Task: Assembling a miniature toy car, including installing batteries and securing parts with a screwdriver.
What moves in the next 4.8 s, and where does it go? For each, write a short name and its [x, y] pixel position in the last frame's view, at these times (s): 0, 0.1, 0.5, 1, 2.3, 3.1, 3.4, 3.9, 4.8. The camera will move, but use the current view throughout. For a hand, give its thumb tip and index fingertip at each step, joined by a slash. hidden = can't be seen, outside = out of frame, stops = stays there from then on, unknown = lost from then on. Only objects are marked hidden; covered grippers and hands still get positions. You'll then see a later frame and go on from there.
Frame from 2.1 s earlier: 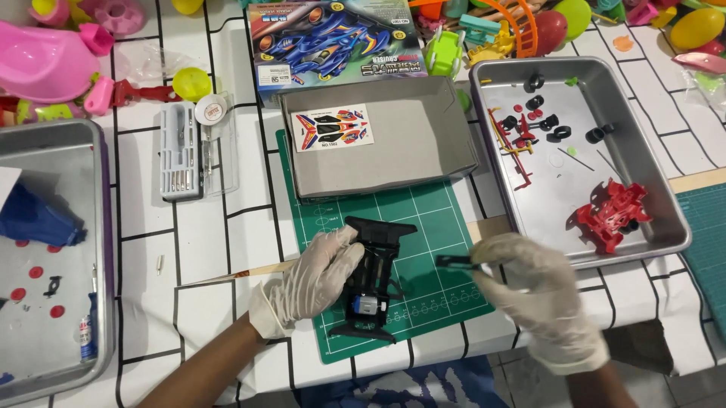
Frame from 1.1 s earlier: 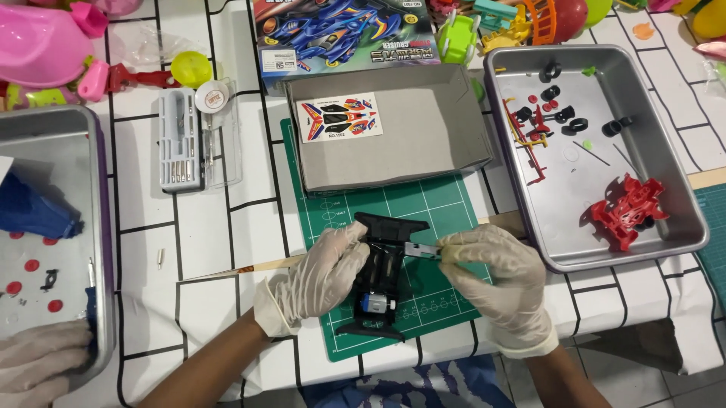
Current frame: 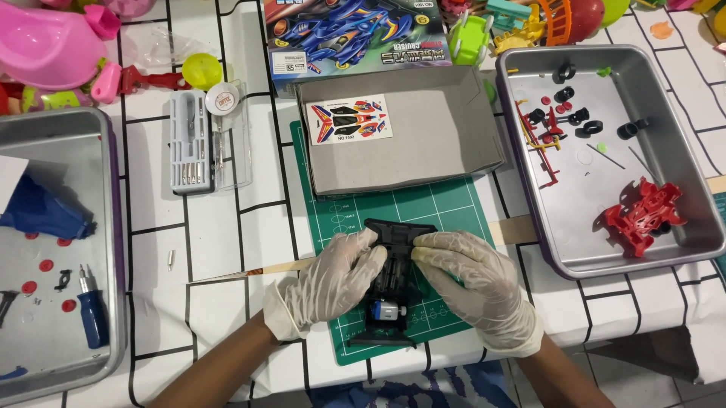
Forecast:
black toy car chassis: [391, 282] [392, 282] [387, 287] [387, 286] [395, 294] [393, 291] [370, 285] [389, 291] [389, 291]
red plastic car chassis: [642, 215] [642, 215] [642, 215] [642, 215] [642, 215] [642, 215] [642, 215] [641, 221] [613, 215]
left hand: [385, 247]/[366, 266] [385, 248]/[367, 268] [383, 254]/[367, 272] [380, 250]/[365, 267] [386, 262]/[367, 283] [387, 253]/[367, 276] [373, 247]/[350, 276] [358, 284]/[355, 246] [521, 224]/[521, 205]
right hand: [415, 260]/[415, 258] [414, 259]/[416, 260] [411, 269]/[417, 259] [413, 267]/[413, 258] [421, 277]/[420, 264] [418, 270]/[420, 254] [480, 277]/[469, 246] [667, 221]/[663, 199] [659, 156]/[649, 145]

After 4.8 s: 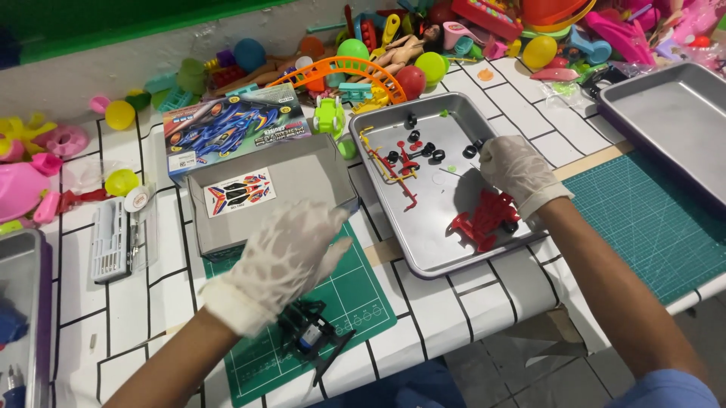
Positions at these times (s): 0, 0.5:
left hand: [345, 239]/[338, 224] [399, 150]/[396, 140]
right hand: [485, 164]/[480, 158] [480, 154]/[475, 139]

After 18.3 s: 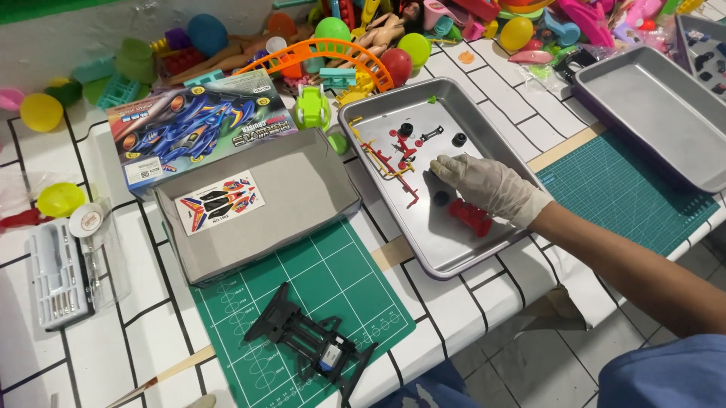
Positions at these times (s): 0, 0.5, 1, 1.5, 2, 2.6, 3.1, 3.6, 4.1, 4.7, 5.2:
black toy car chassis: [311, 342] [311, 342] [311, 342] [311, 342] [311, 342] [324, 363] [311, 341] [322, 328] [312, 344] [315, 337] [314, 338]
thin black plastic link piece: [431, 134] [431, 134] [431, 134] [431, 134] [431, 134] [433, 133] [427, 146] [312, 332] hidden hidden hidden
right hand: [451, 179]/[433, 167] [454, 183]/[426, 166] [434, 179]/[428, 175] [443, 146]/[433, 145] [466, 156]/[455, 143] [432, 141]/[427, 136] [425, 138]/[418, 130] [344, 339]/[321, 325] [316, 356]/[288, 347] [313, 357]/[280, 340] [314, 351]/[281, 327]

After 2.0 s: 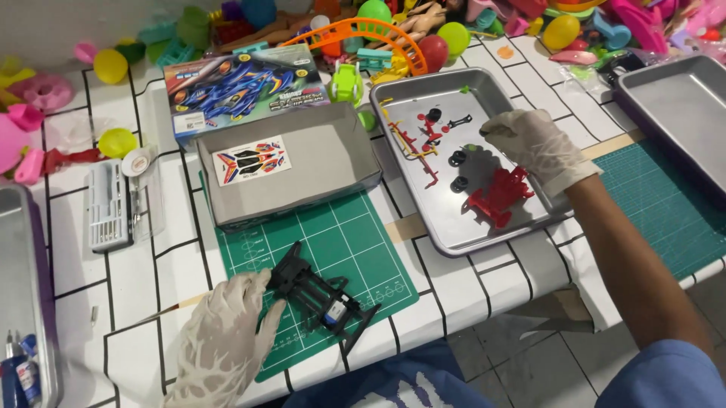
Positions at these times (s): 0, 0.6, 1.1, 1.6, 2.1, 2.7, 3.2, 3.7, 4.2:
black toy car chassis: [318, 297] [327, 314] [318, 291] [330, 289] [319, 297] [323, 292] stops
thin black plastic link piece: [459, 121] [461, 120] [451, 123] [320, 291] hidden hidden hidden hidden hidden
left hand: [284, 304]/[267, 272] [315, 345]/[293, 276] [304, 323]/[260, 280] [313, 321]/[291, 276] [322, 345]/[271, 280] [315, 345]/[269, 279] stops
right hand: [490, 142]/[480, 129] [459, 128]/[454, 122] [450, 114]/[443, 106] [349, 300]/[329, 287] [322, 306]/[297, 290] [318, 306]/[291, 284] [319, 299]/[292, 271] [322, 303]/[298, 281] [322, 302]/[297, 284]

